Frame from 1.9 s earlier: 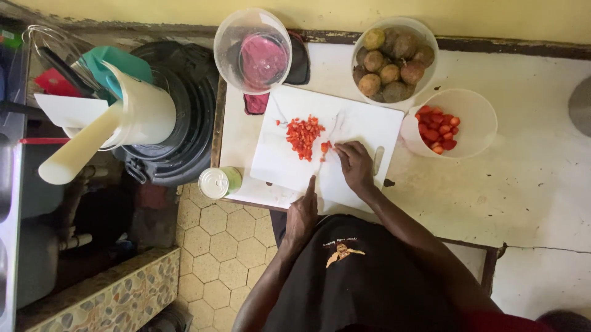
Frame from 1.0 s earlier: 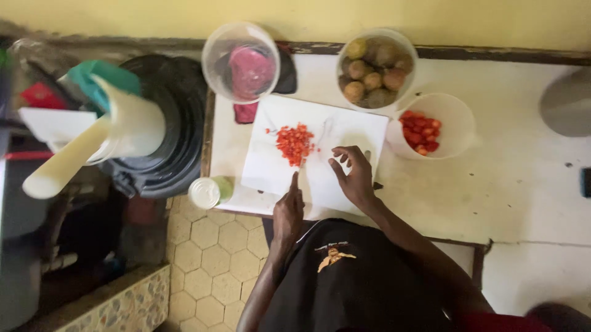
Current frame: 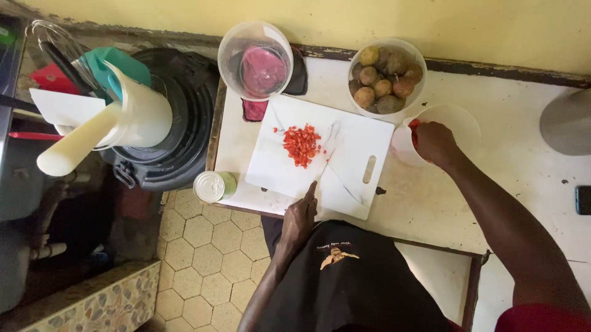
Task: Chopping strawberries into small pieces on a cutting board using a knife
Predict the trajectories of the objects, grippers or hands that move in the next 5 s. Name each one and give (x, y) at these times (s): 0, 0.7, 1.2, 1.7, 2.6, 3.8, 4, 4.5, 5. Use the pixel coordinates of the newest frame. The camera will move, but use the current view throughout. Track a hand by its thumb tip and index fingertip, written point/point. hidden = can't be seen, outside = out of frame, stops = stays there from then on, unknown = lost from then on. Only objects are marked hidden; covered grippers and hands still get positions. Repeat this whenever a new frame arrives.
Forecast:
kitchen knife: (321, 172) (321, 169) (318, 167) (322, 169) (328, 173) (307, 175) (310, 175) (309, 174) (315, 175)
red strawberry: hidden (366, 165) (338, 158) (334, 161) (335, 162) (339, 155) stops
strawberry half: hidden hidden hidden hidden hidden (321, 158) (321, 158) (319, 160) (327, 169)
left hand: (312, 201)/(316, 182) (313, 198)/(316, 181) (312, 198)/(311, 179) (314, 198)/(315, 180) (319, 201)/(321, 182) (304, 207)/(303, 187) (306, 204)/(305, 186) (305, 204)/(305, 186) (310, 205)/(310, 187)
right hand: (419, 144)/(422, 143) (365, 174)/(366, 160) (334, 163)/(339, 154) (338, 163)/(340, 151) (334, 164)/(337, 160) (334, 158)/(333, 150) (331, 162)/(336, 145) (317, 164)/(317, 156) (328, 174)/(325, 167)

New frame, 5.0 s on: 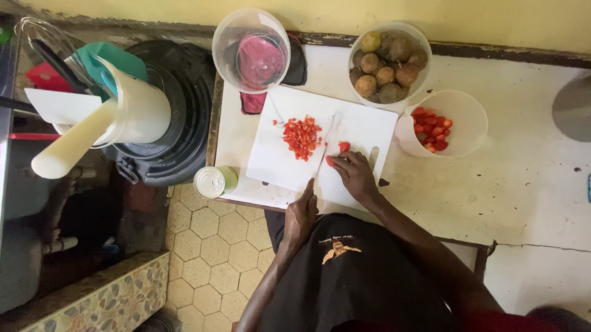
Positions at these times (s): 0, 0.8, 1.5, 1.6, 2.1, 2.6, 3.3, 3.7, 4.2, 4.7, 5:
right hand: (331, 165)/(328, 158) (327, 161)/(330, 160) (328, 160)/(330, 159) (328, 161)/(330, 160) (329, 160)/(331, 158) (329, 161)/(331, 159) (325, 159)/(329, 152) (327, 158)/(329, 150) stops

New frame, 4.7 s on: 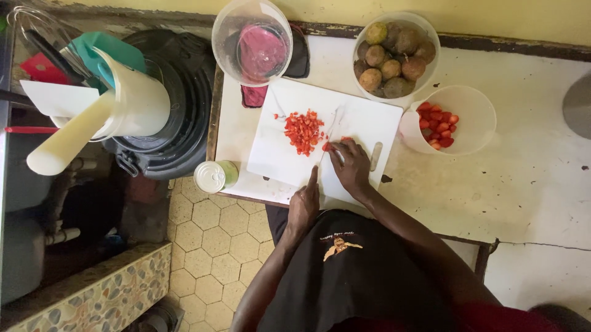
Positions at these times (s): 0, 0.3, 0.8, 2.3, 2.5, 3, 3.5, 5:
left hand: (316, 188)/(316, 167) (312, 194)/(312, 174) (316, 192)/(315, 169) (317, 190)/(318, 168) (312, 198)/(314, 179) (311, 191)/(312, 169) (317, 183)/(317, 163) (323, 189)/(325, 170)
right hand: (327, 150)/(329, 143) (328, 149)/(330, 144) (328, 149)/(331, 145) (332, 149)/(334, 148) (333, 149)/(334, 148) (352, 146)/(349, 137) (344, 147)/(348, 135) (342, 146)/(346, 138)

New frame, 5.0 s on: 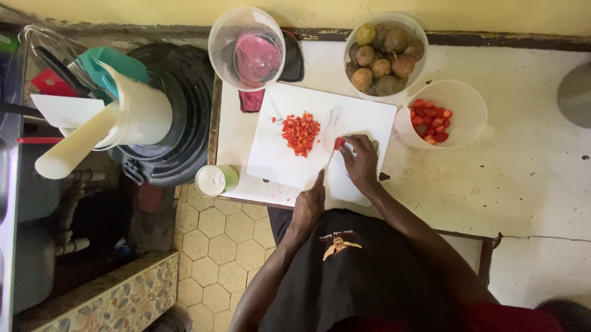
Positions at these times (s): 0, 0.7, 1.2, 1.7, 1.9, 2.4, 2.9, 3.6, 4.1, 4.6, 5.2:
kitchen knife: (329, 160) (332, 154) (330, 160) (329, 161) (332, 160) (333, 156) (309, 160) (314, 156) (317, 154) (313, 159) (315, 163)
red strawberry: (339, 142) (339, 142) (339, 143) (339, 142) (338, 142) (339, 142) (334, 143) (323, 146) stops
left hand: (322, 189)/(323, 170) (325, 180)/(327, 162) (323, 189)/(324, 169) (322, 190)/(324, 171) (324, 189)/(326, 168) (326, 184)/(328, 165) (309, 191)/(306, 172) (312, 186)/(311, 167) (314, 185)/(312, 165) (310, 190)/(309, 170) (312, 194)/(311, 174)
right hand: (338, 145)/(341, 137) (340, 145)/(341, 138) (341, 143)/(343, 137) (341, 144)/(343, 138) (343, 143)/(344, 140) (341, 144)/(342, 141) (340, 145)/(333, 137) (324, 150)/(324, 141) stops

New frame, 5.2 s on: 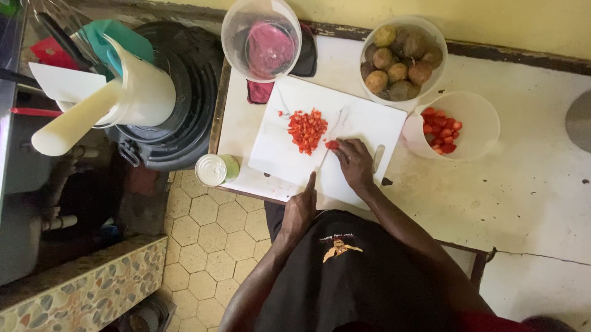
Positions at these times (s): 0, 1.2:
left hand: (315, 194)/(315, 173) (323, 184)/(324, 164)

